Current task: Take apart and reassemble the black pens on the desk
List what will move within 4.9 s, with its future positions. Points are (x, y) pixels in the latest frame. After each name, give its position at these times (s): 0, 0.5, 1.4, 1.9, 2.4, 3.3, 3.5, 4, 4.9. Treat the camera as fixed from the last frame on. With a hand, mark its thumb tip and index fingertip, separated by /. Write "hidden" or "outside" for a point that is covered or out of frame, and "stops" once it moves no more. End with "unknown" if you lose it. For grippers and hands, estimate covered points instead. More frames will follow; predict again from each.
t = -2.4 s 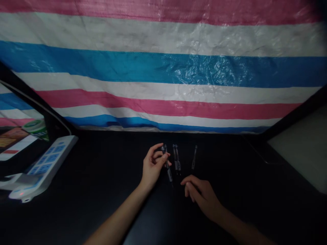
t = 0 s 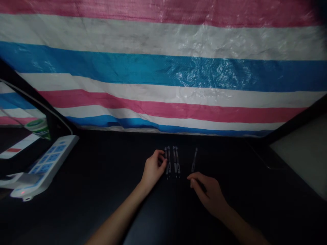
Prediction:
black pen with clear barrel: (194, 161) (194, 161) (196, 165) (192, 178) (184, 192) (180, 191) (180, 191) (180, 190) (180, 184)
left hand: (166, 159)/(166, 154) (166, 162)/(169, 158) (166, 166)/(171, 159) (176, 180)/(178, 190) (168, 185)/(170, 203) (156, 184)/(164, 201) (156, 183)/(164, 199) (156, 182)/(165, 198) (153, 176)/(163, 191)
right hand: (192, 179)/(186, 181) (202, 173)/(186, 166) (199, 172)/(193, 170) (212, 174)/(217, 178) (205, 186)/(199, 191) (203, 189)/(201, 206) (204, 189)/(202, 209) (203, 189)/(199, 197) (221, 192)/(221, 191)

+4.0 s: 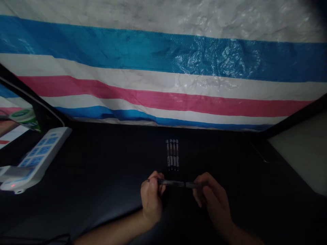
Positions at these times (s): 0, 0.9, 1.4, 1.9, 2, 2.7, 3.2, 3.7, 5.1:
black pen with clear barrel: (176, 184) (177, 178) (178, 178) (175, 178) (175, 177) (174, 177) (174, 180) (175, 170) (164, 163)
left hand: (151, 177)/(161, 192) (149, 170)/(159, 185) (154, 171)/(162, 186) (154, 168)/(161, 184) (154, 167)/(161, 183) (154, 165)/(160, 183) (155, 163)/(159, 179) (172, 162)/(173, 155) (165, 153)/(160, 142)
right hand: (200, 183)/(196, 191) (218, 186)/(219, 185) (205, 183)/(205, 183) (195, 182)/(190, 187) (193, 183)/(191, 182) (188, 184)/(186, 185) (185, 190)/(181, 191) (181, 186)/(178, 184) (181, 185)/(176, 182)

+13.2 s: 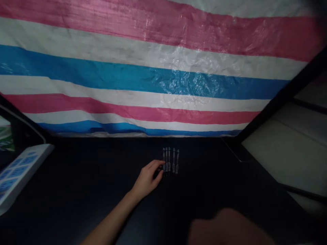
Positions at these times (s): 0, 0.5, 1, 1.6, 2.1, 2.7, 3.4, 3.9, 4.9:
black pen with clear barrel: (164, 161) (164, 161) (164, 163) (168, 161) (165, 162) (167, 167) (166, 174) (167, 175) (166, 178)
left hand: (162, 170)/(167, 164) (162, 172)/(167, 165) (160, 175)/(164, 165) (170, 179)/(170, 167) (158, 171)/(167, 172) (169, 186)/(178, 179) (168, 172)/(169, 171) stops

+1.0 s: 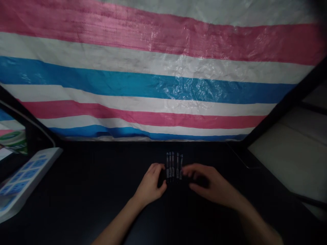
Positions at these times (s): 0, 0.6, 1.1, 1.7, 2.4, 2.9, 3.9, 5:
black pen with clear barrel: (168, 167) (171, 166) (168, 167) (170, 173) (170, 180) (170, 181) (170, 184) (168, 183)
left hand: (163, 180)/(167, 170) (173, 184)/(173, 172) (161, 176)/(171, 177) (173, 192)/(182, 185) (171, 177)/(173, 177) (173, 176)/(174, 177) (172, 176)/(173, 177) (168, 171)/(170, 173)
right hand: (190, 184)/(186, 167) (183, 182)/(177, 169) (186, 174)/(181, 173) (175, 186)/(173, 197) (174, 192)/(172, 208) (170, 198)/(174, 207) (174, 197)/(169, 199) (171, 217)/(172, 213)

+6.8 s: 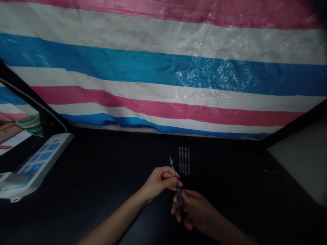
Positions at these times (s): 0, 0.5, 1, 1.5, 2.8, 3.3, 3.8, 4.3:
black pen with clear barrel: (177, 184) (175, 181) (175, 181) (176, 181) (172, 179) (171, 178) (171, 177) (169, 169)
left hand: (181, 179)/(178, 178) (180, 177)/(177, 176) (180, 177)/(177, 176) (181, 180)/(178, 177) (176, 171)/(169, 157) (175, 170)/(169, 155) (175, 168)/(168, 154) (172, 163)/(166, 150)
right hand: (180, 187)/(174, 200) (176, 197)/(179, 198) (181, 187)/(177, 195) (177, 197)/(179, 202) (180, 191)/(176, 194) stops

